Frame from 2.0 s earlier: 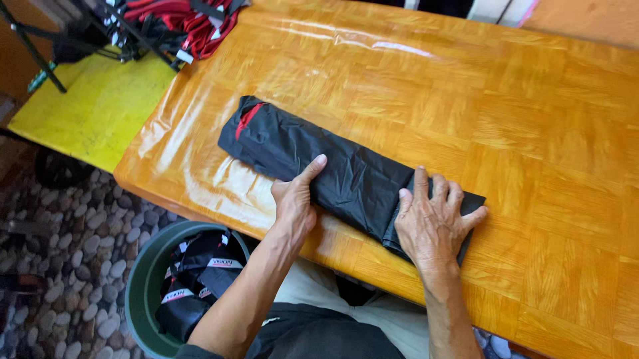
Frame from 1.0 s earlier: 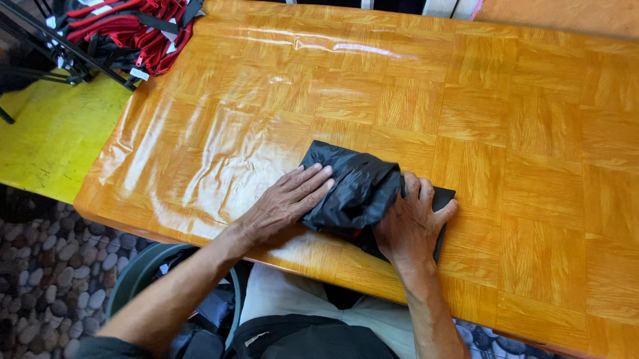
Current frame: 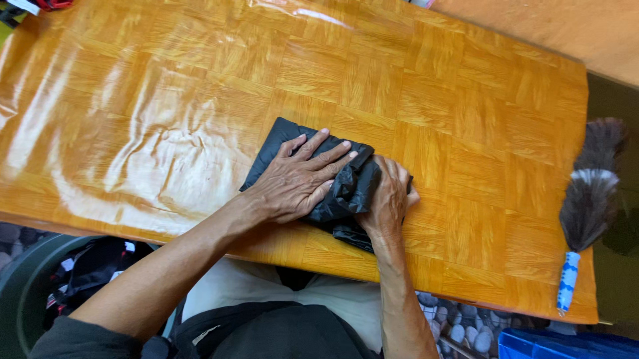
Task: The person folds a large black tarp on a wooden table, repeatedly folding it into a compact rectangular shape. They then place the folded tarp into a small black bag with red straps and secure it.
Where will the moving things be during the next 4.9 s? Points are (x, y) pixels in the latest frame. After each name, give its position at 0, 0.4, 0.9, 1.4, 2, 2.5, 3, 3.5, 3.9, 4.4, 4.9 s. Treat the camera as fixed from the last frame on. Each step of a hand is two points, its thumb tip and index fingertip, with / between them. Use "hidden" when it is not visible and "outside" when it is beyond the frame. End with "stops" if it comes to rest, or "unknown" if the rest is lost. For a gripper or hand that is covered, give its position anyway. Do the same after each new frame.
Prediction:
black folded tarp: (329, 182) (327, 185) (327, 186) (323, 184) (322, 183) (328, 183) (326, 181) (330, 167) (330, 169) (339, 161) (372, 173)
left hand: (330, 189)/(355, 161) (341, 208)/(362, 174) (347, 207)/(361, 186) (344, 229)/(359, 190) (345, 256)/(351, 185) (352, 218)/(351, 181) (344, 213)/(349, 177) (338, 201)/(356, 170) (342, 172)/(339, 159) (344, 141)/(323, 104) (365, 174)/(381, 137)
right hand: (353, 189)/(367, 168) (393, 184)/(405, 170) (390, 181)/(405, 163) (367, 170)/(374, 157) (361, 170)/(372, 150) (363, 174)/(370, 150) (349, 207)/(355, 174) (338, 234)/(346, 184) (334, 225)/(347, 182) (331, 222)/(356, 176) (335, 201)/(354, 178)

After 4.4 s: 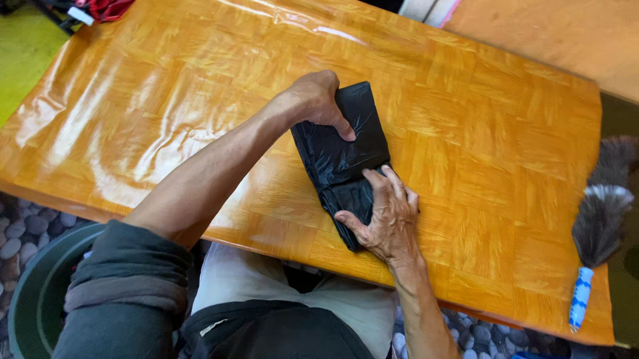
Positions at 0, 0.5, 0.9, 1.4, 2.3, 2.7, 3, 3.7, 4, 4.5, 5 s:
black folded tarp: (347, 163) (377, 174) (371, 185) (369, 186) (374, 179) (357, 178) (358, 174) (369, 176) (370, 178) (349, 182) (360, 176)
left hand: (352, 143)/(335, 110) (371, 175)/(386, 140) (379, 204)/(399, 168) (398, 231)/(390, 157) (377, 211)/(351, 135) (355, 216)/(352, 156) (353, 204)/(353, 143) (371, 206)/(368, 147) (376, 198)/(362, 165) (314, 168)/(319, 163) (353, 212)/(350, 172)
right hand: (337, 219)/(362, 176) (342, 200)/(361, 180) (400, 213)/(395, 200) (398, 140)/(393, 166) (403, 169)/(412, 166) (353, 221)/(388, 174) (356, 207)/(383, 168) (356, 205)/(389, 178) (345, 203)/(386, 173) (370, 164)/(383, 157) (343, 185)/(383, 148)

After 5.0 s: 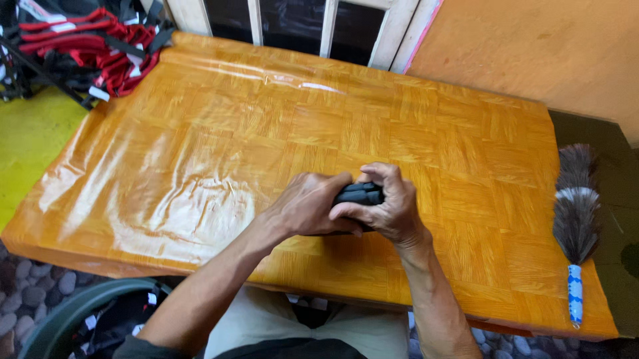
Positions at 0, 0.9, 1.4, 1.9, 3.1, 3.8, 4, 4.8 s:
black folded tarp: (355, 199) (324, 204) (323, 207) (332, 216) (330, 186) (334, 189) (333, 195) (329, 191)
left hand: (354, 232)/(347, 198) (325, 231)/(300, 211) (326, 231)/(303, 213) (340, 207)/(314, 181) (325, 173)/(328, 158) (316, 179)/(303, 159) (326, 181)/(315, 157) (319, 175)/(313, 162)
right hand: (342, 209)/(371, 174) (328, 225)/(362, 213) (322, 229)/(347, 198) (306, 166)/(326, 175) (291, 227)/(317, 172) (386, 181)/(375, 202) (358, 170)/(360, 177) (334, 179)/(347, 162)

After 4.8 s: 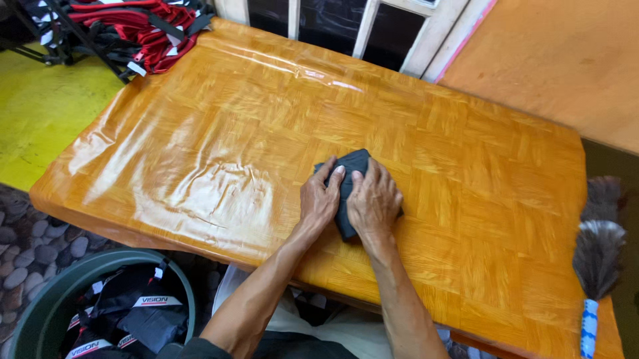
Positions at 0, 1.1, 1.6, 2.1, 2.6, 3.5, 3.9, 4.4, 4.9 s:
black folded tarp: (349, 189) (371, 180) (374, 224) (378, 232) (392, 233) (363, 204) stops
left hand: (342, 172)/(337, 159) (345, 216)/(340, 189) (348, 230)/(351, 204) (353, 236)/(349, 222) (398, 259)/(394, 233) (359, 261)/(344, 193) (356, 235)/(345, 194) (346, 232)/(351, 200) (353, 231)/(351, 198)
right hand: (357, 178)/(371, 163) (396, 208)/(408, 194) (379, 241)/(411, 220) (380, 243)/(405, 225) (367, 245)/(388, 225) (371, 248)/(366, 228) (344, 234)/(370, 204) (325, 227)/(329, 227) (337, 232)/(354, 224)

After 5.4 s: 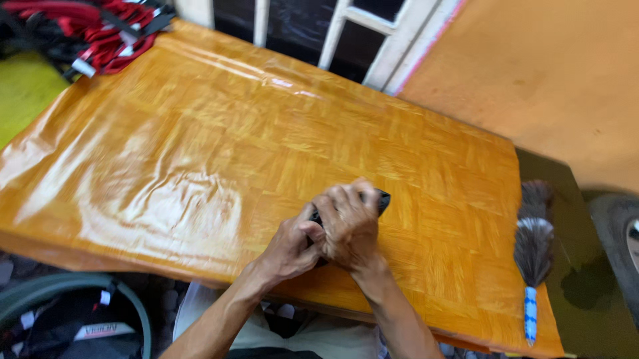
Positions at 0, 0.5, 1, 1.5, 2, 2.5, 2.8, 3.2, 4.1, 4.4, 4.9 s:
black folded tarp: (347, 219) (339, 213) (322, 205) (331, 201) (330, 199) (329, 201) (327, 201) (327, 201) (318, 202) (325, 211) (294, 229)
left hand: (324, 241)/(326, 226) (328, 196)/(316, 155) (317, 183)/(325, 172) (320, 180)/(309, 168) (318, 179)/(308, 169) (325, 186)/(315, 169) (325, 188)/(315, 170) (323, 189)/(314, 171) (320, 192)/(312, 171) (324, 222)/(324, 199) (291, 245)/(293, 228)
right hand: (301, 236)/(316, 210) (333, 149)/(349, 179) (327, 201)/(336, 186) (362, 226)/(369, 203) (351, 224)/(363, 198) (349, 238)/(356, 212) (316, 245)/(323, 227) (312, 245)/(319, 221) (326, 193)/(333, 175) (362, 206)/(367, 178) (336, 223)/(345, 209)

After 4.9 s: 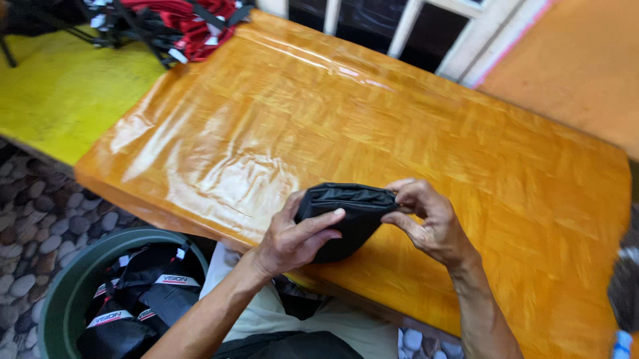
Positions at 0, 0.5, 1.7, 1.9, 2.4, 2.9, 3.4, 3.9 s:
black folded tarp: (342, 219) (334, 204) (316, 189) (321, 185) (304, 178) (278, 176) (276, 145) (275, 168)
black pouch with red zipper: hidden hidden hidden hidden outside outside outside (192, 11)
left hand: (337, 235)/(341, 218) (334, 193)/(331, 168) (309, 184)/(289, 185) (312, 174)/(301, 179) (269, 162)/(263, 145) (253, 151)/(268, 137) (265, 154)/(274, 136) (253, 147)/(267, 133)
right hand: (387, 219)/(398, 206) (360, 159)/(370, 147) (321, 169)/(321, 151) (326, 169)/(326, 148) (324, 134)/(331, 156) (258, 72)/(257, 74) outside (245, 46)/(243, 48)

